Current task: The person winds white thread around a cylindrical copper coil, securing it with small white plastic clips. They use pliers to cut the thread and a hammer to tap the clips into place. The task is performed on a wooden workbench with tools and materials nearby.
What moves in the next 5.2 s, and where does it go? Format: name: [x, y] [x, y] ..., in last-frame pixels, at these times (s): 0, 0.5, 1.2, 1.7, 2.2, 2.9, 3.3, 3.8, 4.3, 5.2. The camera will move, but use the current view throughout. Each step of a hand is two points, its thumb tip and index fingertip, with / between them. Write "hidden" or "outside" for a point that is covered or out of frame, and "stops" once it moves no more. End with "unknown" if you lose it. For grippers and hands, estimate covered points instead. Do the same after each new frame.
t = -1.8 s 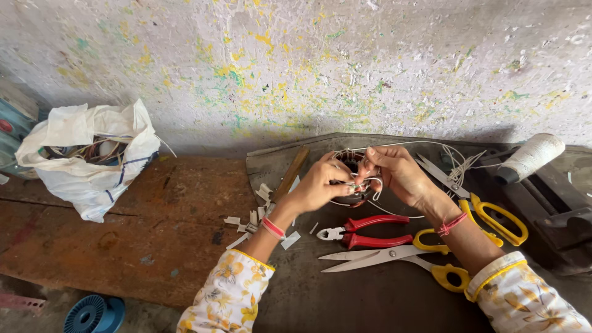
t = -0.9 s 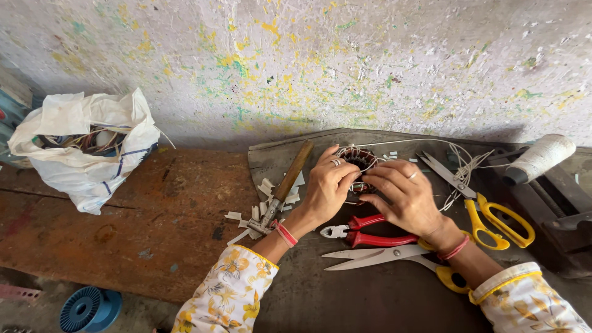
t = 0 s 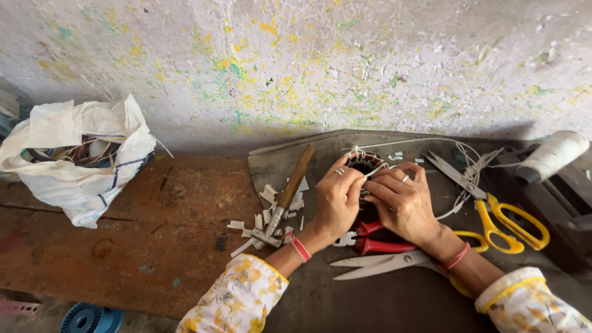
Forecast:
right hand: [370, 197]/[367, 186] [370, 211]/[371, 192] [373, 210]/[371, 193] [379, 211]/[367, 193] [371, 207]/[367, 190] [371, 201]/[371, 186] [374, 198]/[369, 192] [372, 198]/[370, 195] [380, 196]/[365, 188] [365, 208]/[368, 195]

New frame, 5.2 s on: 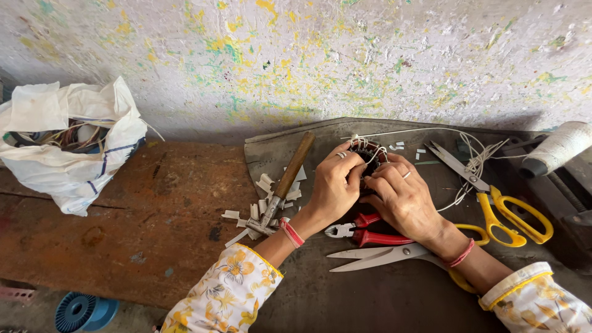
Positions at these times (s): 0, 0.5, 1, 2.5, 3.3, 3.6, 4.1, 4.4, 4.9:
length of white thread: [376, 155] [374, 155] [371, 163] [395, 170] [389, 169] [390, 171] [385, 170] [388, 169] [389, 165]
right hand: [364, 197]/[368, 183] [369, 193]/[367, 187] [376, 172]/[370, 150] [457, 160]/[454, 133] [442, 164]/[446, 151] [428, 163]/[429, 151] [406, 181]/[404, 172] [395, 199]/[391, 189] [392, 207]/[386, 200]

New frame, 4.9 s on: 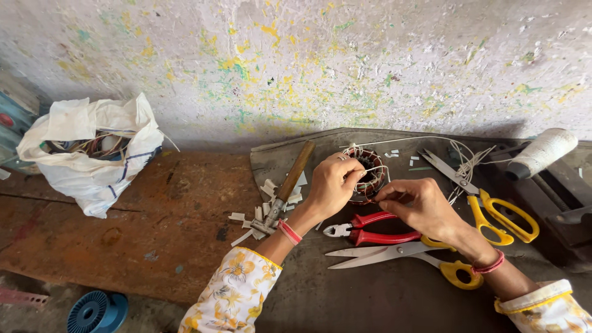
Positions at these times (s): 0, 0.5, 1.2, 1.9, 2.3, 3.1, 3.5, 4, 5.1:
length of white thread: [384, 168] [382, 168] [378, 168] [367, 171] [369, 170] [369, 169] [368, 169] [373, 199] [373, 195]
right hand: [388, 207]/[382, 201] [382, 208]/[382, 205] [362, 199]/[377, 194] [365, 200]/[363, 184] [363, 200]/[361, 186] [364, 201]/[364, 186] [362, 201]/[362, 190] [369, 170]/[368, 177] [369, 179]/[378, 181]

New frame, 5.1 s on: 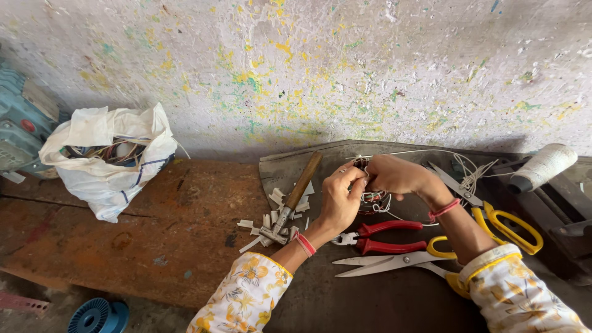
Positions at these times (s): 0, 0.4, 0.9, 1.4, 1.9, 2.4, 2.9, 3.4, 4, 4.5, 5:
length of white thread: [376, 201] [384, 200] [374, 194] [391, 182] [375, 180] [377, 188] [371, 190] [373, 189] [390, 180] [383, 195] [375, 206]
left hand: [363, 179]/[363, 178] [362, 178]/[363, 176] [361, 179]/[358, 179] [365, 177]/[365, 178] [364, 178]/[363, 178] [363, 178]/[362, 178] [362, 177]/[362, 178] [366, 178]/[365, 180] [367, 183]/[371, 184] [369, 189]/[373, 184] [371, 192]/[375, 187]
right hand: [372, 186]/[381, 188] [374, 185]/[372, 183] [375, 179]/[374, 172] [396, 154]/[385, 141] [381, 183]/[385, 177] [384, 203]/[393, 204] [375, 216]/[375, 212] [383, 212]/[378, 213] [394, 193]/[396, 175] [385, 201]/[382, 188] [367, 220]/[374, 229]

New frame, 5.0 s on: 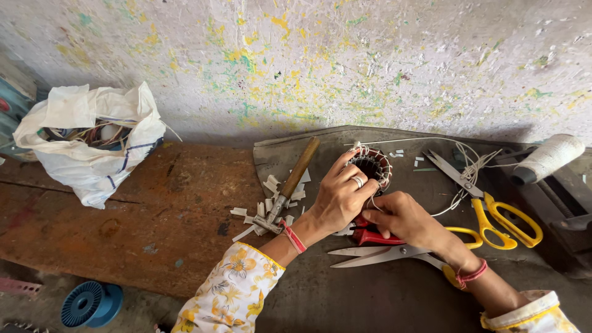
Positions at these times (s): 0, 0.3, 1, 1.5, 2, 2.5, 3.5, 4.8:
length of white thread: [375, 202] [378, 194] [395, 195] [382, 194] [383, 191] [389, 196] [392, 191] [381, 190]
right hand: [366, 215]/[372, 225] [378, 205]/[394, 211] [416, 185]/[421, 184] [377, 206]/[383, 194] [383, 201]/[392, 191] [388, 200]/[388, 196] [386, 192]/[389, 187] [388, 198]/[386, 190]

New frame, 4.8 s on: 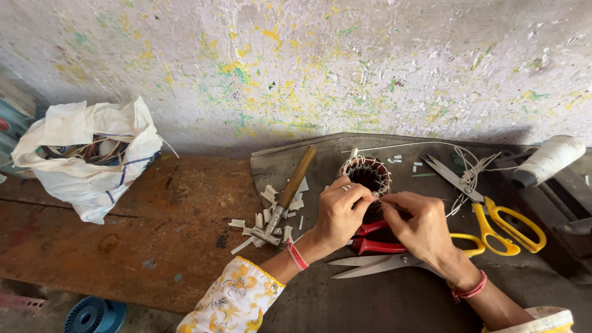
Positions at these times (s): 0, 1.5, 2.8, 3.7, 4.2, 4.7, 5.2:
length of white thread: [378, 199] [386, 200] [385, 199] [380, 203] [382, 200] [396, 212] [394, 207]
left hand: [372, 196]/[367, 198] [376, 203]/[381, 184] [370, 203]/[368, 190] [377, 206]/[373, 195] [373, 207]/[374, 199] [392, 219]/[377, 195] [380, 206]/[371, 198]
right hand: [385, 206]/[383, 198] [394, 199]/[387, 193] [394, 200]/[387, 193] [390, 208]/[385, 203] [394, 201]/[386, 201] [398, 187]/[392, 205] [394, 190]/[395, 207]

